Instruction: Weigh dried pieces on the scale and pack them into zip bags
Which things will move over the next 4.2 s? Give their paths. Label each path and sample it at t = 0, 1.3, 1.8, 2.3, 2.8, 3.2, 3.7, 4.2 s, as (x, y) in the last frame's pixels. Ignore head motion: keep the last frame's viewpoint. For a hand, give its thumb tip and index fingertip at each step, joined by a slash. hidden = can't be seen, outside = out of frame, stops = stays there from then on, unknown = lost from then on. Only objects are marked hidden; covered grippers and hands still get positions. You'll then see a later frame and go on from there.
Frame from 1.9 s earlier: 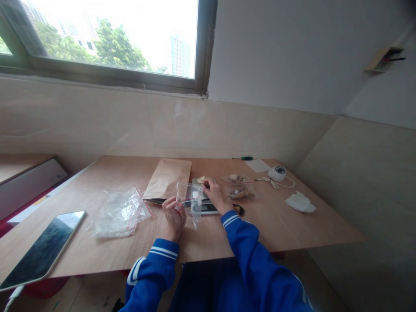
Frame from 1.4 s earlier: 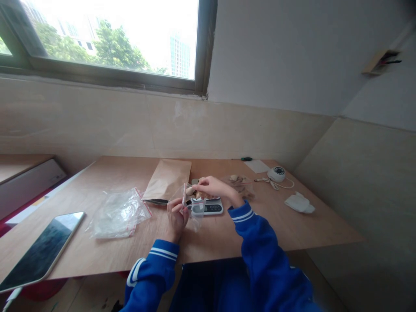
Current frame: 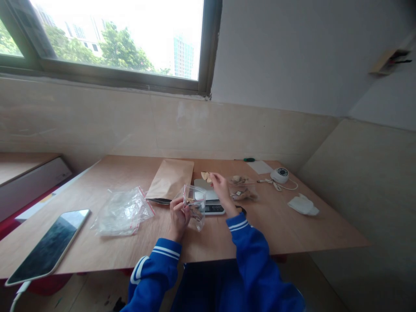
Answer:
clear zip bag with red seal: (194, 206) (200, 210) (204, 209) (203, 212) (203, 211) (205, 211) (203, 213) (202, 215)
small bunch of pale dried slices: (194, 212) (196, 215) (199, 214) (198, 216) (198, 215) (201, 215) stops
bunch of tan dried slices: (207, 177) (199, 210) (202, 210) (200, 211) (200, 210) (201, 211) stops
left hand: (187, 207)/(185, 204) (185, 200)/(185, 201) (187, 200)/(188, 200) (185, 199)/(186, 200) (187, 200)/(187, 201) (191, 202)/(191, 203) (190, 203)/(189, 203) (195, 206)/(195, 204)
right hand: (210, 174)/(206, 176) (220, 203)/(215, 202) (227, 203)/(223, 202) (225, 202)/(221, 203) (225, 202)/(221, 202) (223, 202)/(219, 203) (222, 202)/(218, 203) (217, 204)/(216, 202)

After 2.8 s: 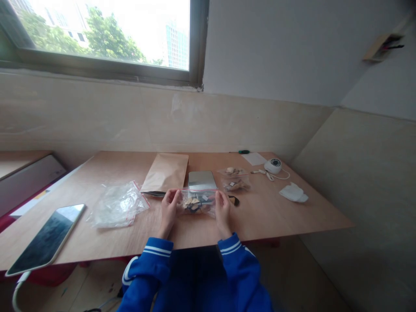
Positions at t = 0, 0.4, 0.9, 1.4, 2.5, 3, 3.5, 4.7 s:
clear zip bag with red seal: (197, 202) (199, 202) (197, 204) (196, 206) (192, 207) (194, 206) (207, 204) (234, 177)
small bunch of pale dried slices: (192, 205) (195, 206) (195, 208) (195, 209) (191, 210) (193, 209) (208, 209) (237, 180)
bunch of tan dried slices: (194, 201) (195, 202) (194, 203) (195, 205) (191, 205) (192, 204) (207, 204) (234, 178)
left hand: (180, 192)/(181, 193) (185, 194)/(185, 195) (184, 194)/(183, 195) (188, 197)/(189, 195) (190, 199)/(190, 197) (186, 197)/(187, 194) unknown
right hand: (218, 192)/(214, 193) (216, 193)/(213, 194) (215, 193)/(212, 194) (210, 195)/(210, 193) (193, 196)/(193, 199) (199, 196)/(196, 198) (220, 191)/(213, 193) (227, 187)/(226, 185)

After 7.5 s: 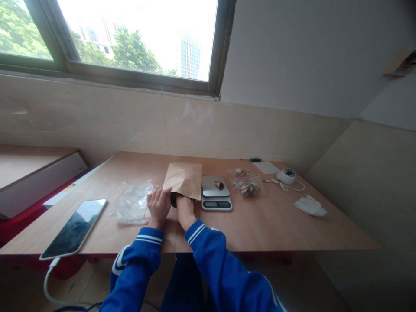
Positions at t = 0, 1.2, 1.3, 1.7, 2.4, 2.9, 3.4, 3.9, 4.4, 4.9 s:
bunch of pale and dark dried slices: hidden hidden hidden hidden hidden hidden (179, 199) (196, 198) (209, 176) (210, 181)
right hand: (174, 197)/(173, 193) (210, 182)/(206, 178) (210, 183)/(206, 179) (176, 207)/(173, 201) (178, 195)/(175, 189) (181, 198)/(178, 193) (180, 205)/(174, 201) (198, 208)/(193, 202) (212, 180)/(207, 178) (220, 177)/(213, 171)

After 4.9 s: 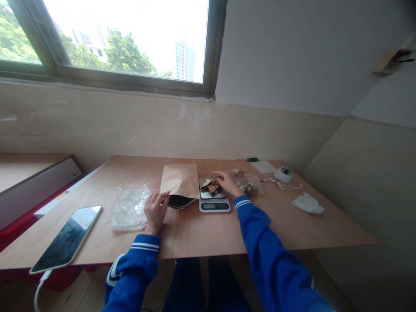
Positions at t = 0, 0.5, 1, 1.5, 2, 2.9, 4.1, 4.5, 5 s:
handful of tan dried slices: hidden hidden hidden hidden hidden hidden hidden (177, 204) (219, 198)
right hand: (218, 178)/(211, 173) (220, 178)/(214, 176) (217, 184)/(212, 181) (211, 183)/(205, 181) (205, 191)/(197, 189) (174, 196)/(165, 189) unknown

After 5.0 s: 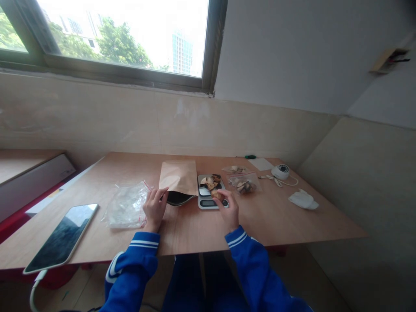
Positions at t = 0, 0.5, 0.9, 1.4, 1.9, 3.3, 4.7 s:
handful of tan dried slices: (218, 195) (220, 186) stops
right hand: (215, 198)/(217, 193) (218, 188)/(221, 182) (219, 190)/(219, 188) (217, 191)/(219, 188) (222, 190)/(218, 186) stops

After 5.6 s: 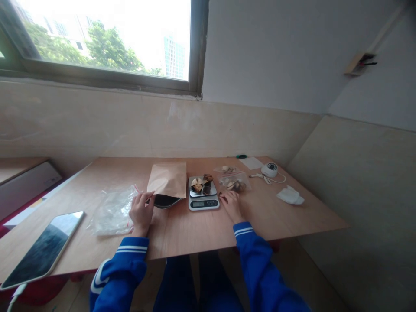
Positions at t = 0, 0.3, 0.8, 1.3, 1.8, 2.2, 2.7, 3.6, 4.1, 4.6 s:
empty clear zip bag with red seal: hidden hidden hidden hidden hidden hidden (117, 207) (120, 194) (137, 192) (166, 183)
left hand: (153, 194)/(153, 194) (149, 194)/(149, 193) (142, 199)/(144, 193) (142, 199)/(138, 197) (141, 199)/(139, 197) (142, 199)/(139, 198) (142, 199)/(139, 198) (135, 195)/(135, 190) (145, 195)/(141, 187) (172, 187)/(171, 189)
right hand: (222, 195)/(220, 198) (222, 196)/(220, 197) (223, 196)/(220, 193) (226, 195)/(223, 191) (223, 186)/(223, 185) (213, 185)/(215, 189) (225, 187)/(220, 182) stops

